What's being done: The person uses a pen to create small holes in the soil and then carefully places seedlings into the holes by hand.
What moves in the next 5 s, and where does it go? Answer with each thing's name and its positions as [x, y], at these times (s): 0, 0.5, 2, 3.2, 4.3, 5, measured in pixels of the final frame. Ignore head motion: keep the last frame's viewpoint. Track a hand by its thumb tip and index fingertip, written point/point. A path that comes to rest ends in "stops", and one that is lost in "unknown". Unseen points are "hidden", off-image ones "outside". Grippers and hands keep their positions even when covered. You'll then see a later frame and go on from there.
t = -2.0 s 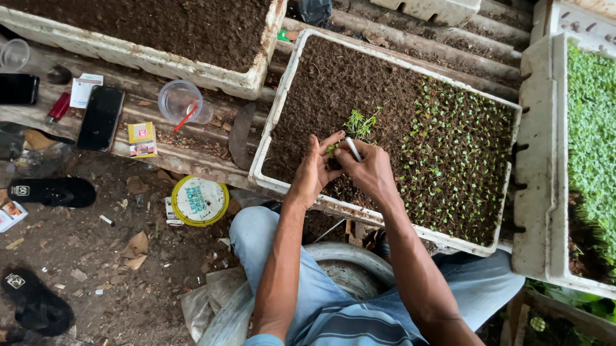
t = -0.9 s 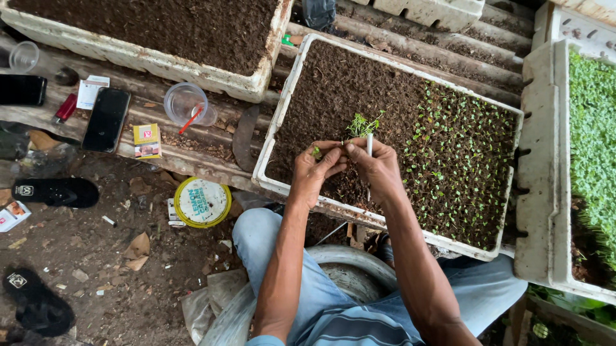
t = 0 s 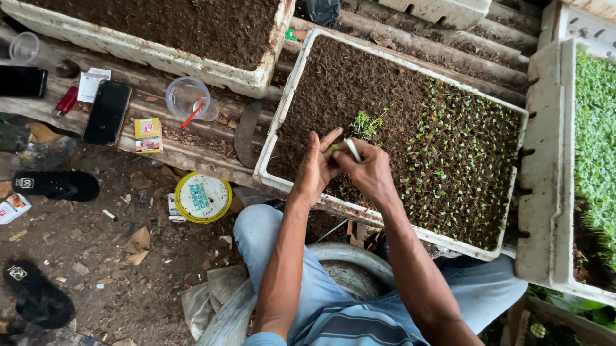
white pen: [353, 151] [372, 158] [370, 146] [372, 161] [371, 160] [376, 152]
small pinch of green seedlings: [332, 148] [343, 138] hidden [349, 142] [322, 135] [339, 133]
left hand: [308, 133]/[341, 130] [337, 145]/[340, 138] [349, 153]/[348, 144] [342, 145]/[345, 139] [331, 138]/[331, 137] [338, 145]/[338, 132]
right hand: [337, 157]/[334, 154] [357, 144]/[355, 141] [357, 147]/[353, 139] [355, 147]/[354, 149] [363, 147]/[356, 148] [363, 148]/[359, 143]

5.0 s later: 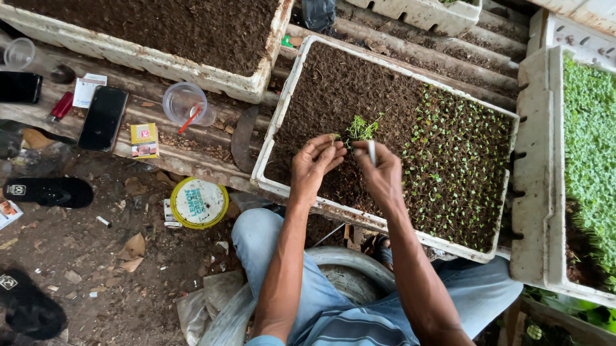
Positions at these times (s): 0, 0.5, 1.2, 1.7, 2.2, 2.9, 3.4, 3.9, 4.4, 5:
white pen: [372, 156] [368, 150] [363, 152] [384, 157] [356, 196] [389, 202] [391, 176] [452, 139] [487, 80] [479, 62]
left hand: [334, 149]/[334, 137] [341, 153]/[341, 142] [340, 154]/[337, 139] [331, 152]/[333, 144] [324, 172]/[331, 160] [361, 207]/[364, 189] [375, 183]/[378, 174] [376, 125]/[378, 117] [414, 66]/[415, 61] [424, 60]/[429, 58]
right hand: [359, 152]/[355, 148] [352, 147]/[349, 147] [345, 152]/[346, 141] [367, 141]/[365, 139] [347, 206]/[349, 196] [371, 205]/[371, 202] [378, 186]/[377, 181] [459, 121]/[440, 119] [483, 81]/[485, 79] [468, 64]/[469, 62]

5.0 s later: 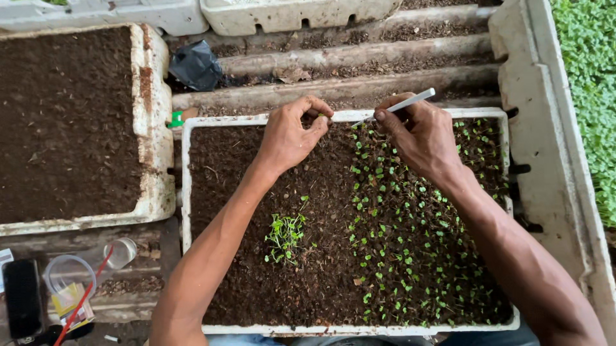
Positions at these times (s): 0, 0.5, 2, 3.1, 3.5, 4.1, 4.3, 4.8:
white pen: [395, 107] [375, 100] [374, 137] [362, 126] [383, 122] [362, 97] [355, 99] [347, 110]
left hand: [322, 122]/[329, 116] [331, 111]/[335, 108] [341, 116]/[337, 113] [317, 116]/[320, 108] [296, 149]/[306, 145] [301, 151]/[313, 146] [301, 151]/[312, 147] [300, 156]/[313, 156]
right hand: [380, 113]/[381, 110] [362, 109]/[360, 108] [369, 139]/[363, 129] [351, 129]/[355, 128] [374, 125]/[370, 117] [352, 107]/[355, 105] [348, 107]/[352, 108] [344, 119]/[352, 118]

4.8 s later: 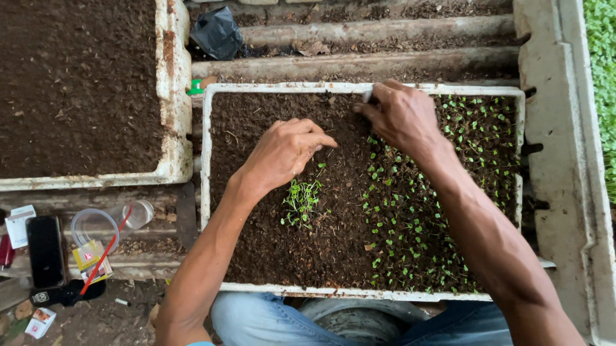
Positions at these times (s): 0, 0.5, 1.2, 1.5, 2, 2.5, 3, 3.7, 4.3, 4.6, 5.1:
white pen: [368, 97] [390, 95] [424, 131] [408, 139] [409, 130] [398, 129] [390, 127] [384, 107] [406, 147] [403, 180] [406, 159]
left hand: [319, 146]/[333, 145] [314, 171]/[323, 170] [353, 110]/[352, 111] [355, 108]/[352, 109] [353, 100]/[352, 102] [356, 102]/[353, 103] [344, 88]/[348, 89] [327, 113]/[332, 109] [300, 167]/[311, 164] [321, 190]/[321, 175] [312, 161]/[319, 155]
right hand: [365, 106]/[372, 106] [378, 102]/[381, 104] [415, 122]/[411, 119] [401, 136]/[398, 127] [401, 126]/[397, 117] [389, 127]/[385, 115] [383, 124]/[379, 115] [374, 109]/[375, 109] [390, 146]/[384, 139] [391, 180]/[386, 172] [394, 161]/[392, 147]

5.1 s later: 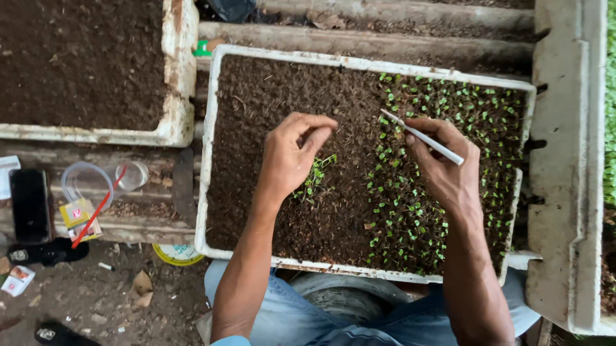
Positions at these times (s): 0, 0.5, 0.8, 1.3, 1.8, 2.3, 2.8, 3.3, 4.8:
white pen: [423, 136] [419, 161] [423, 160] [424, 151] [441, 83] [445, 106] [416, 110] [414, 109] [400, 110]
left hand: [328, 129]/[335, 125] [342, 140]/[343, 137] [299, 120]/[300, 118] [346, 152]/[339, 145] [345, 127]/[343, 125] [371, 91]/[368, 87] [370, 90]/[368, 88] [373, 83]/[373, 79] [302, 107]/[308, 98]
right hand: [410, 137]/[409, 124] [406, 160]/[405, 147] [411, 160]/[410, 147] [411, 149]/[414, 138] [426, 85]/[425, 78] [434, 104]/[432, 97] [405, 106]/[400, 96] [405, 106]/[399, 97] [391, 109]/[385, 98]

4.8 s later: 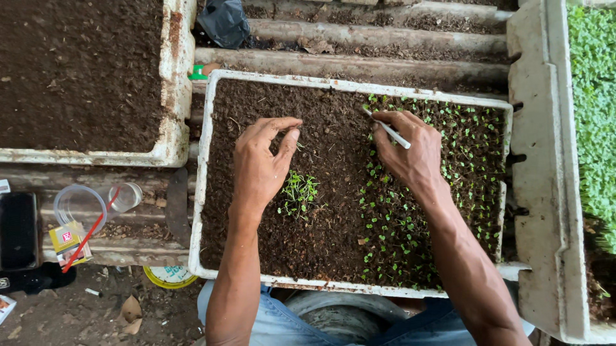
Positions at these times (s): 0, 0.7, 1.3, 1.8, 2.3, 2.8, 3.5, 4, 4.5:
white pen: [387, 129] [412, 146] [418, 154] [397, 104] [387, 107] [391, 98] [399, 146] [391, 146] [383, 120]
left hand: [294, 129]/[300, 120] [296, 150]/[302, 146] [308, 152]/[305, 150] [307, 138]/[315, 131] [312, 139]/[314, 134] [352, 120]/[350, 115] [360, 120]/[359, 117] [356, 105]/[355, 96] [311, 122]/[314, 115]
right hand: [378, 128]/[373, 119] [401, 142]/[395, 132] [406, 153]/[402, 142] [385, 108]/[384, 106] [376, 115]/[373, 117] [375, 111]/[380, 109] [388, 145]/[385, 131] [383, 144]/[378, 132] [373, 122]/[373, 122]

